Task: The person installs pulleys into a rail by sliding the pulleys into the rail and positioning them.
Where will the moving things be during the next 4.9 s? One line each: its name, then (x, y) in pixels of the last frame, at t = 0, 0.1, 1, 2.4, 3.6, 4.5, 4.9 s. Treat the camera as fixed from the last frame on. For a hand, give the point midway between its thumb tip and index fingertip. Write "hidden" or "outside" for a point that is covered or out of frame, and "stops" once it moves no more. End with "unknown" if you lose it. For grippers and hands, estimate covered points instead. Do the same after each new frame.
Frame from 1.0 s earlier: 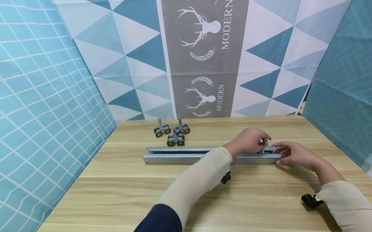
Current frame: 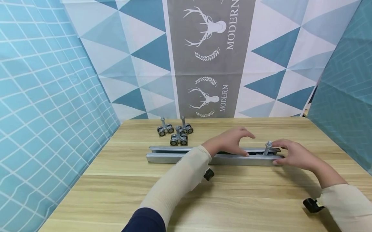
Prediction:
four-wheel metal pulley with bolt: (179, 139) (179, 139) (179, 139) (179, 139) (176, 140) (165, 139) (155, 138)
left hand: (251, 147) (247, 147) (195, 138) (176, 128) (173, 133) (159, 130) (148, 129)

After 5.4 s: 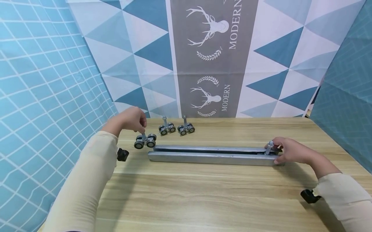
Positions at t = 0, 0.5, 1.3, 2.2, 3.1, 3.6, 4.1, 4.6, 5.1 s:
four-wheel metal pulley with bolt: (145, 140) (136, 148) (138, 151) (144, 152) (153, 152) (156, 151) (161, 151) (164, 151) (168, 151)
left hand: (138, 130) (129, 138) (131, 144) (139, 144) (145, 142) (150, 144) (155, 144) (159, 144) (164, 144)

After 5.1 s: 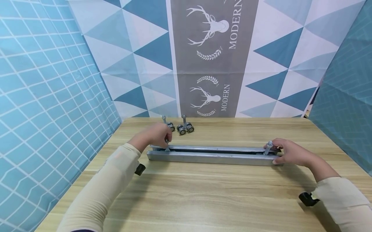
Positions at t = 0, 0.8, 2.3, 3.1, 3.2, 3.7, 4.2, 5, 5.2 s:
four-wheel metal pulley with bolt: (167, 150) (175, 150) (184, 151) (189, 151) (190, 151) (190, 150) (193, 150) (198, 151) (198, 151)
left hand: (163, 144) (172, 144) (182, 146) (187, 146) (188, 146) (189, 145) (191, 145) (197, 146) (197, 146)

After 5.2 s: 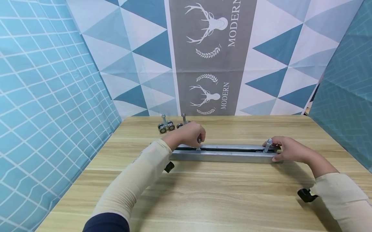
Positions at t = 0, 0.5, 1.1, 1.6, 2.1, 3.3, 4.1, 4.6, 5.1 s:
four-wheel metal pulley with bolt: (198, 149) (201, 149) (204, 149) (207, 149) (211, 149) (221, 149) (226, 149) stops
left hand: (197, 144) (200, 143) (203, 144) (206, 144) (211, 144) (222, 144) (226, 144) (228, 144) (229, 144)

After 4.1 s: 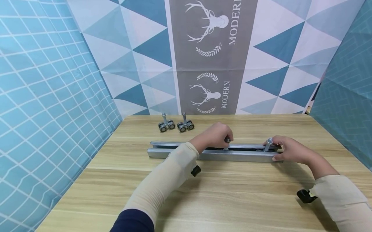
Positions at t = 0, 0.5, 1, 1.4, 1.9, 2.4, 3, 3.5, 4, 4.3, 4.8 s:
left hand: (227, 143) (229, 143) (230, 143) (230, 143) (230, 141) (220, 135) (198, 130) (185, 127) (182, 120) (182, 118) (178, 115)

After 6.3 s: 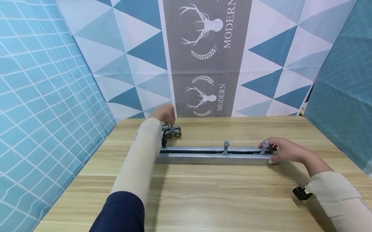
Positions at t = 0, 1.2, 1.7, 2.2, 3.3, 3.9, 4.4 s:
four-wheel metal pulley with bolt: (173, 131) (151, 138) (139, 145) (131, 151) (135, 155) (140, 156) (146, 155)
left hand: (167, 122) (143, 125) (131, 134) (122, 141) (125, 143) (131, 143) (136, 143)

